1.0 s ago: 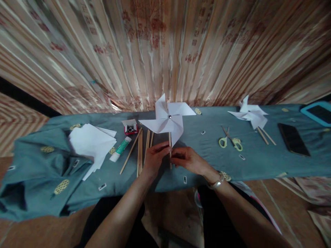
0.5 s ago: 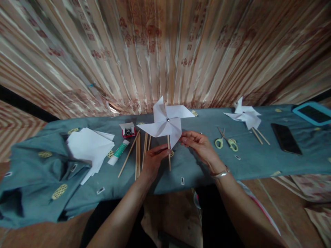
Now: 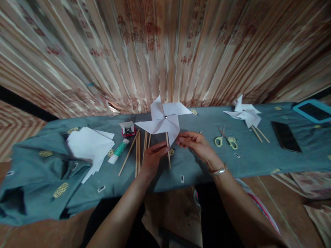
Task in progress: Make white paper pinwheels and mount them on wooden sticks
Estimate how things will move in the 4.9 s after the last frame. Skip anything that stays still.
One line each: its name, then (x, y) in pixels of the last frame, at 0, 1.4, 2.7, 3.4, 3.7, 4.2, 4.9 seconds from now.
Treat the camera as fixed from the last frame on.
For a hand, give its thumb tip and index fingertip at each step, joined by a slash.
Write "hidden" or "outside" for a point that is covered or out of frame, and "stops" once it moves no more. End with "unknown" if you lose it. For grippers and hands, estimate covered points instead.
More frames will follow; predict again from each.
white paper pinwheel on a wooden stick: (165, 118) (170, 118) (173, 118) (172, 117) (178, 120) (194, 130) (200, 134)
silver thumbtack: (165, 117) (171, 116) (174, 116) (172, 116) (179, 119) (196, 129) (202, 133)
left hand: (172, 148)/(169, 143) (175, 151)/(172, 146) (176, 152)/(173, 146) (176, 152)/(172, 146) (179, 155)/(175, 148) (183, 163)/(183, 158) (188, 167)/(187, 162)
right hand: (178, 140)/(177, 140) (185, 133)/(185, 130) (186, 132)/(186, 131) (190, 129)/(185, 128) (208, 116)/(207, 113) (209, 126)/(203, 122) (207, 134)/(204, 130)

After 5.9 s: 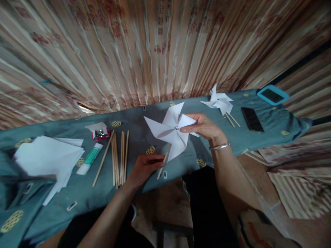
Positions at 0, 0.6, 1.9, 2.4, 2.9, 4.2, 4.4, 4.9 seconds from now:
white paper pinwheel on a wooden stick: (175, 130) (169, 125) (154, 117) (166, 123) (162, 120) (152, 116) (150, 115) (147, 114)
silver thumbtack: (177, 128) (170, 124) (156, 116) (167, 122) (163, 119) (152, 115) (150, 114) (148, 113)
left hand: (167, 164)/(166, 158) (164, 161)/(164, 154) (158, 154)/(155, 148) (163, 161)/(161, 154) (161, 158)/(158, 151) (155, 153)/(152, 147) stops
right hand: (180, 132)/(178, 124) (172, 128)/(171, 120) (166, 127)/(163, 127) (184, 111)/(185, 107) (179, 116)/(181, 114) (166, 124)/(170, 125) (164, 126)/(168, 128) (161, 129)/(164, 133)

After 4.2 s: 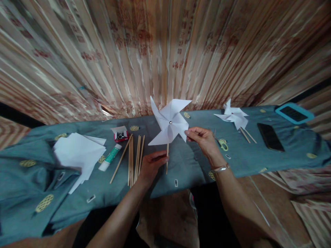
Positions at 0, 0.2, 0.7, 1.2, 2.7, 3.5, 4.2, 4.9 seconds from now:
white paper pinwheel on a wooden stick: (170, 123) (169, 123) (167, 122) (167, 121) (175, 127) (188, 138) (186, 136) (186, 136)
silver thumbtack: (171, 123) (169, 122) (168, 121) (168, 121) (176, 126) (189, 138) (187, 136) hidden
left hand: (171, 158)/(167, 152) (171, 158)/(167, 151) (169, 157)/(166, 150) (169, 156)/(166, 150) (173, 163)/(170, 156) (172, 163)/(172, 160) (166, 160)/(169, 156) (163, 158)/(167, 154)
right hand: (184, 132)/(186, 134) (182, 134)/(184, 136) (179, 137)/(181, 140) (175, 141)/(176, 144) (202, 121)/(202, 119) (191, 139)/(190, 133) (187, 137)/(188, 133) (188, 135)/(188, 132)

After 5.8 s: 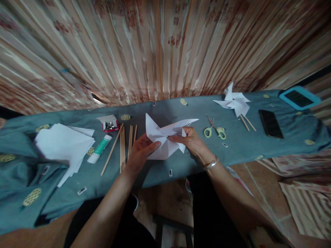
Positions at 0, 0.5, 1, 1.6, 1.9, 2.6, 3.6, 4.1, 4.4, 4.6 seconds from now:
white paper pinwheel on a wooden stick: (167, 138) (161, 141) (158, 139) (157, 140) (157, 141) (159, 142) stops
silver thumbtack: hidden hidden (158, 138) (159, 142) (160, 143) (163, 144) (164, 146) hidden hidden hidden
left hand: (162, 143)/(160, 134) (162, 142)/(159, 139) (159, 140)/(156, 137) (162, 142)/(158, 138) (162, 143)/(159, 140) (163, 145)/(160, 143) (164, 147)/(162, 146) (163, 146)/(160, 151) stops
right hand: (168, 141)/(170, 136) (161, 143)/(164, 140) (172, 134)/(171, 123) (165, 143)/(160, 142) (164, 143)/(162, 143) (166, 144)/(165, 146) (167, 146)/(167, 148) stops

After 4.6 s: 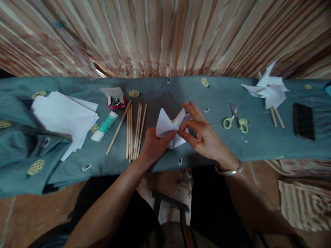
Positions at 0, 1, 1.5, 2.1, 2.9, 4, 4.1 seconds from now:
left hand: (176, 132)/(173, 136) (177, 133)/(174, 136) (177, 132)/(174, 131) (178, 133)/(174, 130) (178, 130)/(174, 130) stops

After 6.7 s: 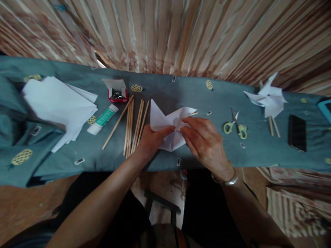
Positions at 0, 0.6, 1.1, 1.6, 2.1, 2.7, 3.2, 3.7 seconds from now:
right hand: (185, 135)/(179, 131) (185, 137)/(178, 132) (189, 137)/(181, 130) (185, 141)/(176, 134) (186, 140)/(177, 133) (183, 143)/(174, 136) (183, 142)/(175, 137) (200, 118)/(197, 110)

